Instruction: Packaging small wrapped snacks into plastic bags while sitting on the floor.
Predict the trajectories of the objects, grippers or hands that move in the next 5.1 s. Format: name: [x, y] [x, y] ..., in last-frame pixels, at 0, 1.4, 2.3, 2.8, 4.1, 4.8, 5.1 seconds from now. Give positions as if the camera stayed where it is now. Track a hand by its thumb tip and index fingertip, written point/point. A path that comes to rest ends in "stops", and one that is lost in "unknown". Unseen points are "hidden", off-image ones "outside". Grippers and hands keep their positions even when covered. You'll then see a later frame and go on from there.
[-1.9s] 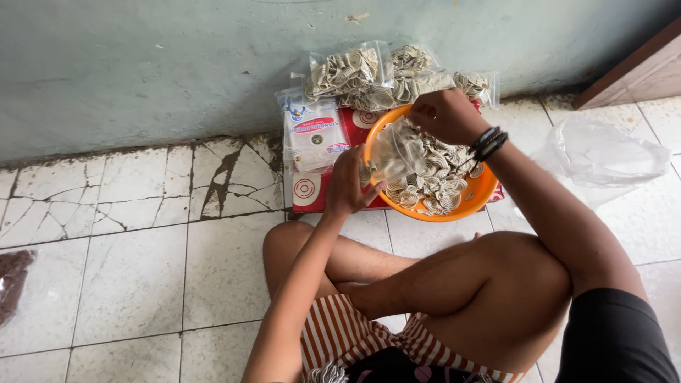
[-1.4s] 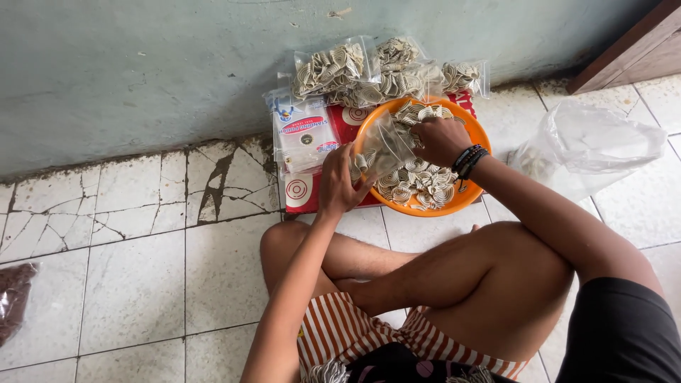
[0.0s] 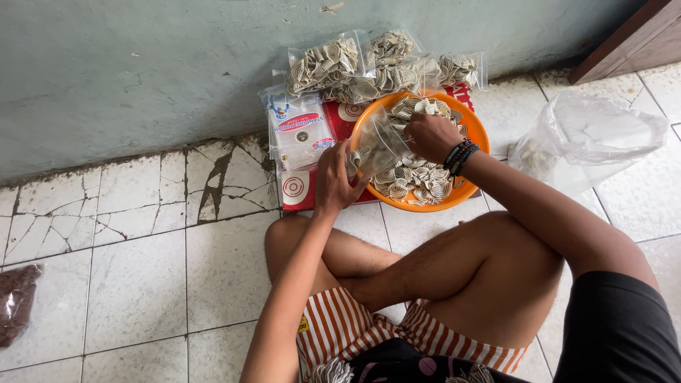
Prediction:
right hand: [410, 139]/[409, 139] [413, 142]/[407, 138] [409, 151]/[407, 141] [420, 132]/[413, 129] [415, 136]/[411, 130] [403, 117]/[398, 108] [399, 124]/[397, 115]

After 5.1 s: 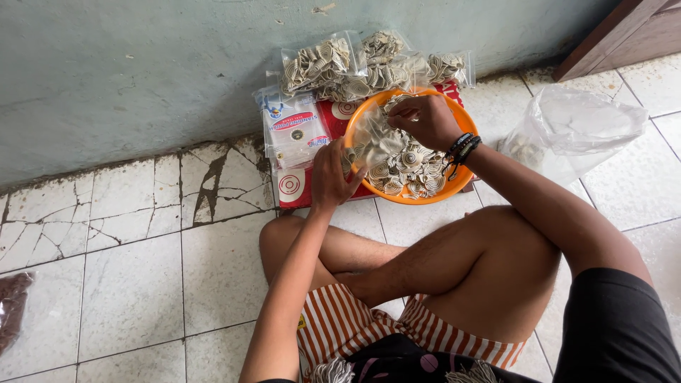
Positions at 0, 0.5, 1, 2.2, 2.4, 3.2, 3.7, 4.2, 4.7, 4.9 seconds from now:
right hand: [393, 122]/[391, 114] [393, 117]/[389, 112] [385, 116]/[384, 117] [397, 153]/[404, 138] [396, 153]/[400, 138] [403, 149]/[403, 141] [399, 152]/[402, 145] [408, 118]/[411, 106] [407, 102]/[413, 93] [397, 111]/[403, 101]

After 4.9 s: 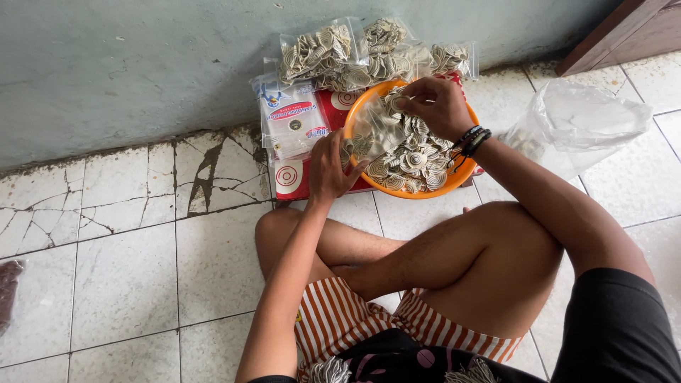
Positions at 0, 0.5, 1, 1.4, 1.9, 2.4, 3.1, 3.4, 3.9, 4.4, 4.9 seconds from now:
right hand: [398, 104]/[405, 94] [403, 114]/[403, 112] [404, 143]/[401, 115] [407, 139]/[410, 131] [400, 151]/[406, 136] [405, 145]/[410, 140] [397, 117]/[398, 109] [395, 104]/[392, 101] [405, 101]/[411, 88] [390, 106]/[397, 102] [381, 109]/[386, 111]

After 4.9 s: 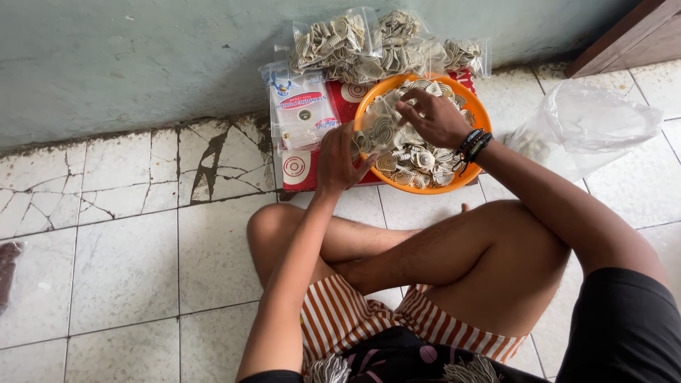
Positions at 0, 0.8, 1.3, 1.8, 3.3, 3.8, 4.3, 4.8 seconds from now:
small clear zip bag of spiral snacks: [380, 127] [383, 127] [383, 128] [384, 128] [388, 133] [359, 139] [373, 140] [381, 137]
spiral snack piece: hidden hidden hidden hidden hidden hidden [407, 137] [430, 102]
left hand: [378, 155]/[356, 122] [382, 157]/[355, 123] [381, 158]/[354, 123] [382, 160]/[355, 124] [383, 164]/[357, 125] [371, 168]/[340, 123] [378, 169]/[346, 125] [382, 167]/[356, 124]
right hand: [395, 102]/[398, 104] [421, 139]/[418, 117] [425, 139]/[418, 121] [429, 122]/[429, 123] [424, 103]/[420, 78] [406, 139]/[394, 123] [404, 150]/[402, 130] [423, 108]/[427, 99]

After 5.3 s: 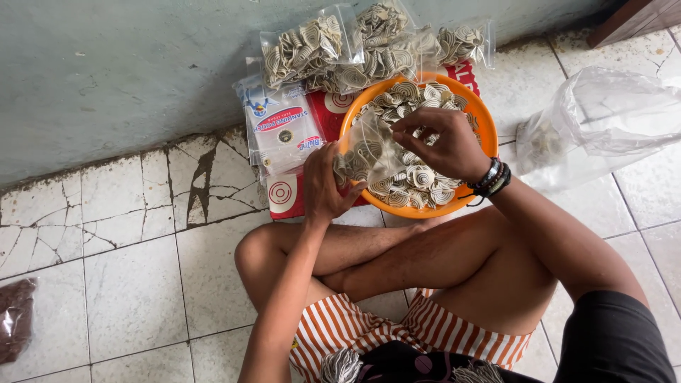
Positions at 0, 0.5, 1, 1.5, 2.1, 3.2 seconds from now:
right hand: [399, 136]/[396, 128] [390, 153]/[385, 157] [385, 157]/[374, 159] [392, 145]/[386, 147] [383, 159]/[382, 170] [383, 155]/[386, 154]

